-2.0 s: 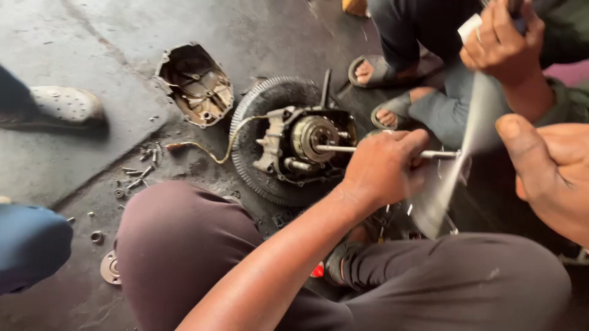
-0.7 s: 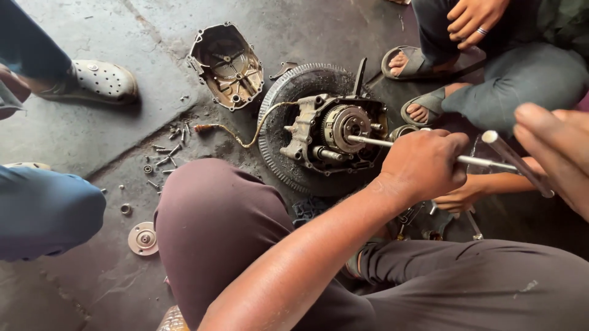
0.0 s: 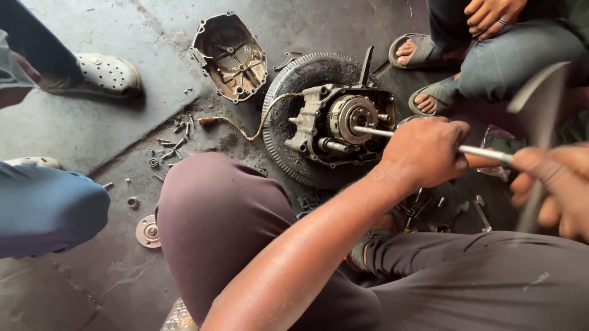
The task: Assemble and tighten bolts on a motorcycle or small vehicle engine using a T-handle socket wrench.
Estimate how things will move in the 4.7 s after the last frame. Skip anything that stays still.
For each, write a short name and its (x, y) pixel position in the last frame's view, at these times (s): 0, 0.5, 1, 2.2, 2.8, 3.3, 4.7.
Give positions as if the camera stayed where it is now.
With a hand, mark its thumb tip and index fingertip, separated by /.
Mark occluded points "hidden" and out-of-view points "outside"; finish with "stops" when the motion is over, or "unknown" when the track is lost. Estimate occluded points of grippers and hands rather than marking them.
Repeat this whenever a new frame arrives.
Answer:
T-handle socket wrench: (471, 150) (483, 148) (475, 144) (483, 146) (486, 150) (492, 155) (497, 141)
left hand: (463, 155)/(454, 143) (458, 153)/(451, 143) (450, 153)/(445, 141) (446, 147)/(440, 136) (443, 150)/(437, 139) (454, 154)/(451, 135) (452, 144)/(450, 130)

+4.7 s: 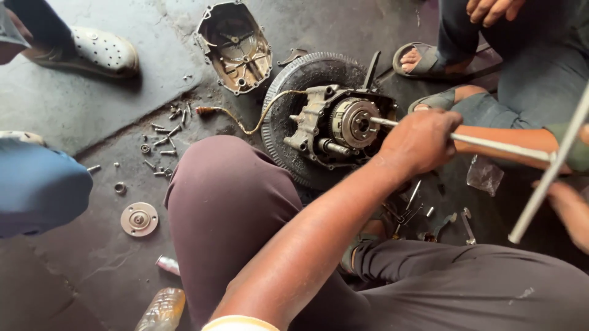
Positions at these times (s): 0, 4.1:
right hand: (547, 170)/(544, 177) (564, 153)/(550, 174)

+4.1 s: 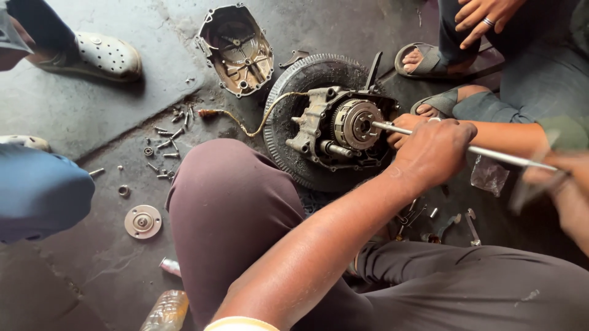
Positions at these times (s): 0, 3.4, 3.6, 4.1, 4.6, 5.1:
T-handle socket wrench: (497, 155) (491, 159) (488, 156) (499, 141) (501, 150) (487, 145)
left hand: (458, 146)/(461, 140) (470, 158)/(470, 141) (468, 155)/(467, 141) (471, 144)/(471, 136) stops
right hand: (564, 163)/(549, 184) (529, 183)/(515, 148) (530, 173)/(510, 147) (539, 161)/(545, 136) (575, 153)/(570, 131) (553, 158)/(541, 138)

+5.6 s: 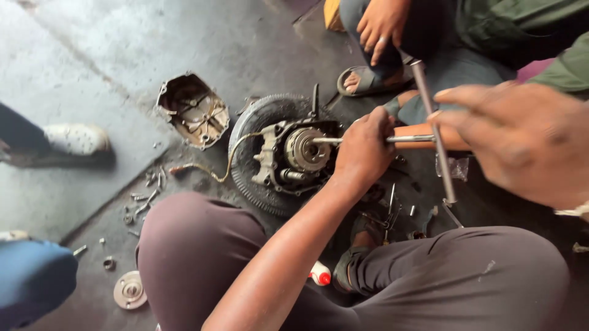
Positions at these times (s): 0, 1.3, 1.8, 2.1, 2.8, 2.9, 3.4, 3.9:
T-handle socket wrench: (407, 139) (380, 124) (404, 134) (419, 140) (407, 147) (407, 149) (397, 140) (398, 130)
left hand: (391, 133)/(385, 125) (382, 126)/(376, 118) (371, 143)/(371, 135) (379, 152)/(371, 147) (401, 156)/(390, 146) (397, 158)/(390, 148) (394, 152)/(387, 142) (396, 143)/(399, 129)
right hand: (468, 126)/(448, 113) (531, 77)/(500, 106) (439, 140)/(453, 107) (442, 150)/(457, 104) (448, 138)/(436, 108) (450, 142)/(433, 111) (493, 109)/(488, 151) (508, 111)/(484, 136)

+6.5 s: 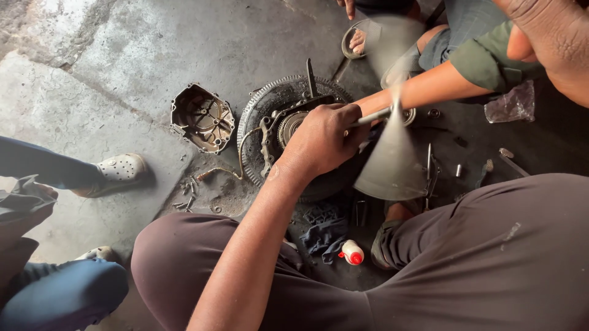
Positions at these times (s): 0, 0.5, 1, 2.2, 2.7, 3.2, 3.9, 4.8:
T-handle socket wrench: (373, 117) (375, 116) (376, 114) (374, 113) (369, 109) (366, 107) (375, 116) (357, 127)

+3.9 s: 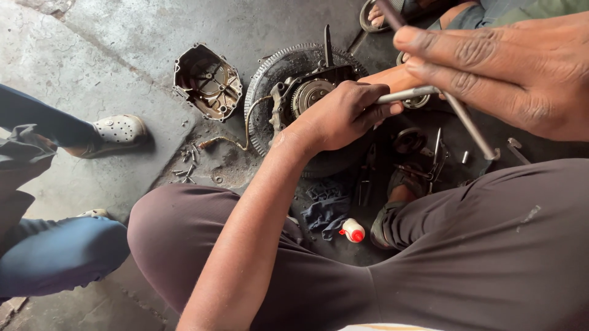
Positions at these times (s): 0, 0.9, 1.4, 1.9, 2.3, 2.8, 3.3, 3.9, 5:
T-handle socket wrench: (403, 95) (379, 106) (391, 93) (391, 94) (399, 93) (393, 92) (362, 112) (392, 37) (394, 76)
left hand: (399, 111)/(377, 110) (388, 111)/(384, 100) (395, 107)/(368, 105) (391, 108)/(372, 105) (392, 110)/(371, 107) (383, 107)/(364, 104) (336, 132)/(334, 71) (334, 119)/(329, 62) (339, 122)/(332, 63)

